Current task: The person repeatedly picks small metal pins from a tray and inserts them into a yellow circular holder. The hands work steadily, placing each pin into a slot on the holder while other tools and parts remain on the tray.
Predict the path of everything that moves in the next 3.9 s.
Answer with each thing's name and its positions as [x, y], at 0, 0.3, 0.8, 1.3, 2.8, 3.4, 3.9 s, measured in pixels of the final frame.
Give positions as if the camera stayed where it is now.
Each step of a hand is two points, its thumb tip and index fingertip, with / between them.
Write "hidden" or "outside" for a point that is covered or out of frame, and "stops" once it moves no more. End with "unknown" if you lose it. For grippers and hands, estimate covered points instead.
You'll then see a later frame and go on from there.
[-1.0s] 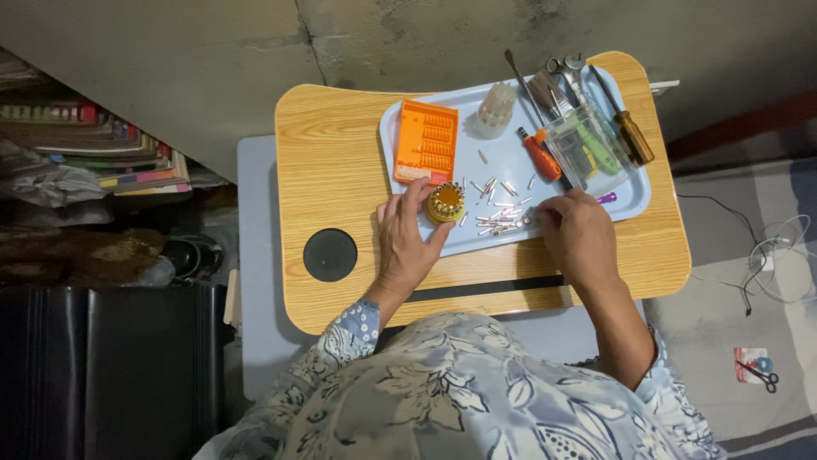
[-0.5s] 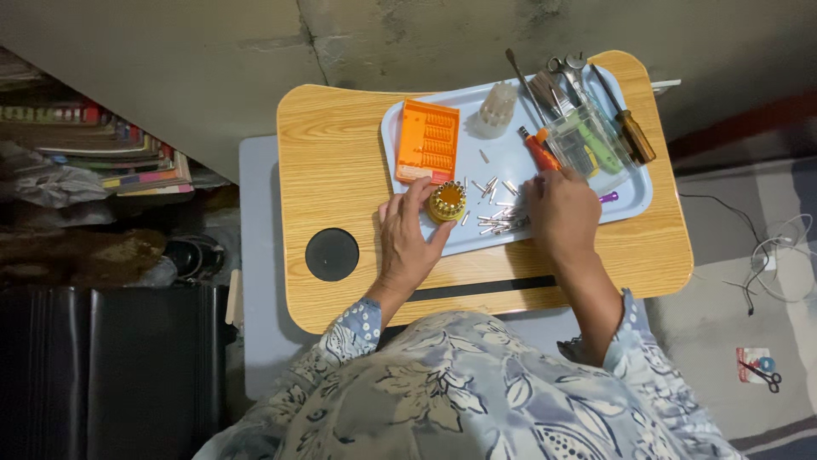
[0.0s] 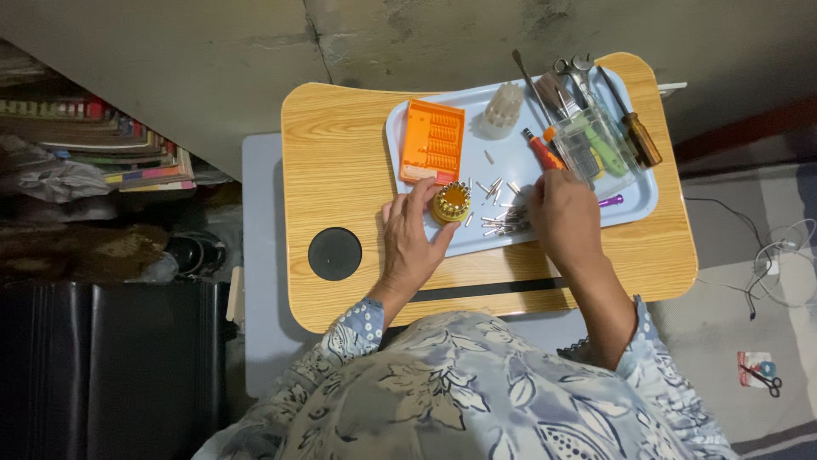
small metal screwdriver bit: hidden [504, 191] [471, 192] [468, 195] [467, 205] hidden hidden
right hand: [532, 187]/[540, 185] [505, 201]/[504, 187] [480, 201]/[474, 195] [472, 203]/[477, 194] [481, 216]/[474, 202] [593, 204]/[592, 195] [561, 226]/[560, 215]

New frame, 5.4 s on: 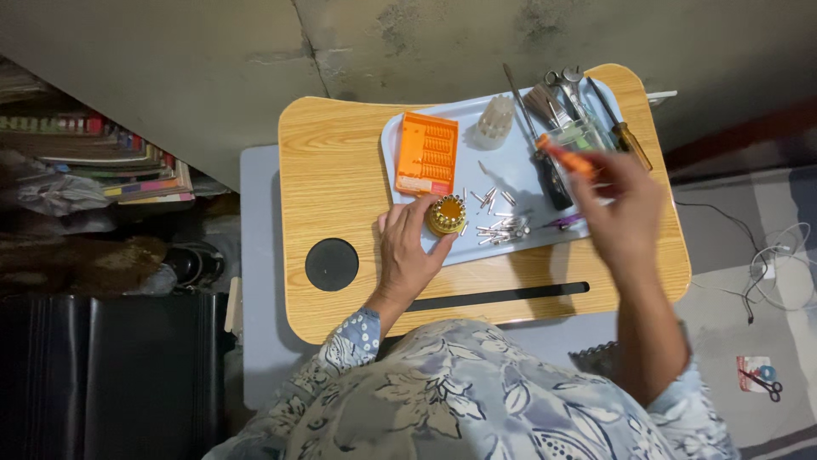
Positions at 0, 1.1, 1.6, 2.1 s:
orange-red screwdriver handle: [568, 160] [556, 171] [478, 196] [457, 206]
right hand: [574, 177]/[582, 156] [569, 175]/[573, 152] [484, 206]/[490, 175] [460, 218]/[463, 189]

